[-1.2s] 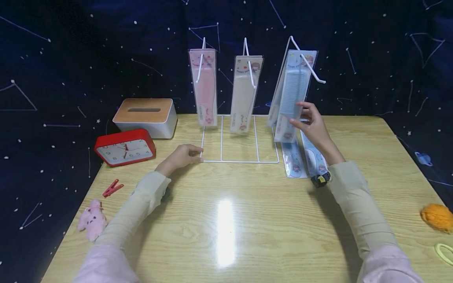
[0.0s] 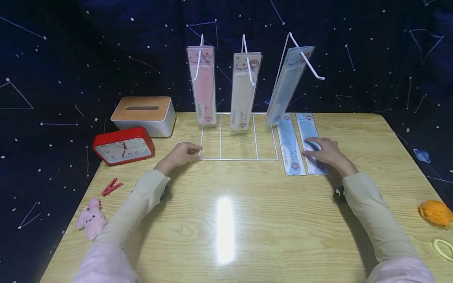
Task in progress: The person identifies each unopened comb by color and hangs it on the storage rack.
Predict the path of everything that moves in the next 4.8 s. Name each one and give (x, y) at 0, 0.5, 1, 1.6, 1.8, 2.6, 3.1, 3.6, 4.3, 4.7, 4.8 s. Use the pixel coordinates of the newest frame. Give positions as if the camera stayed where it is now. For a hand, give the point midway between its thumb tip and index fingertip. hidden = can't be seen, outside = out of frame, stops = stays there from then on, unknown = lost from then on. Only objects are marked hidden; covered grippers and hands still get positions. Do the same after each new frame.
packaged blue comb: (311, 143) (313, 145) (321, 148) (336, 137) (343, 129) (313, 130) (297, 106) (293, 95) (287, 92) stops
right hand: (309, 145) (312, 149) (322, 150) (336, 145) (339, 146) (315, 143) (299, 119) (295, 113) (289, 137) (288, 148) (290, 149)

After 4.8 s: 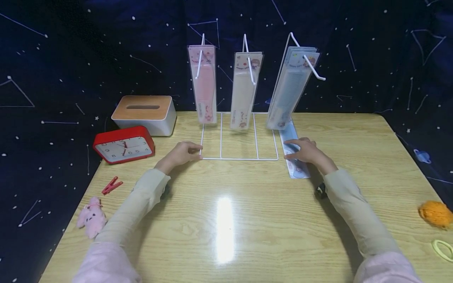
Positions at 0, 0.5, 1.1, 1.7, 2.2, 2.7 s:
packaged blue comb: (293, 146) (304, 149) (336, 121) (320, 132) (306, 125) (296, 102)
right hand: (290, 149) (306, 150) (334, 134) (317, 149) (308, 141) (299, 116)

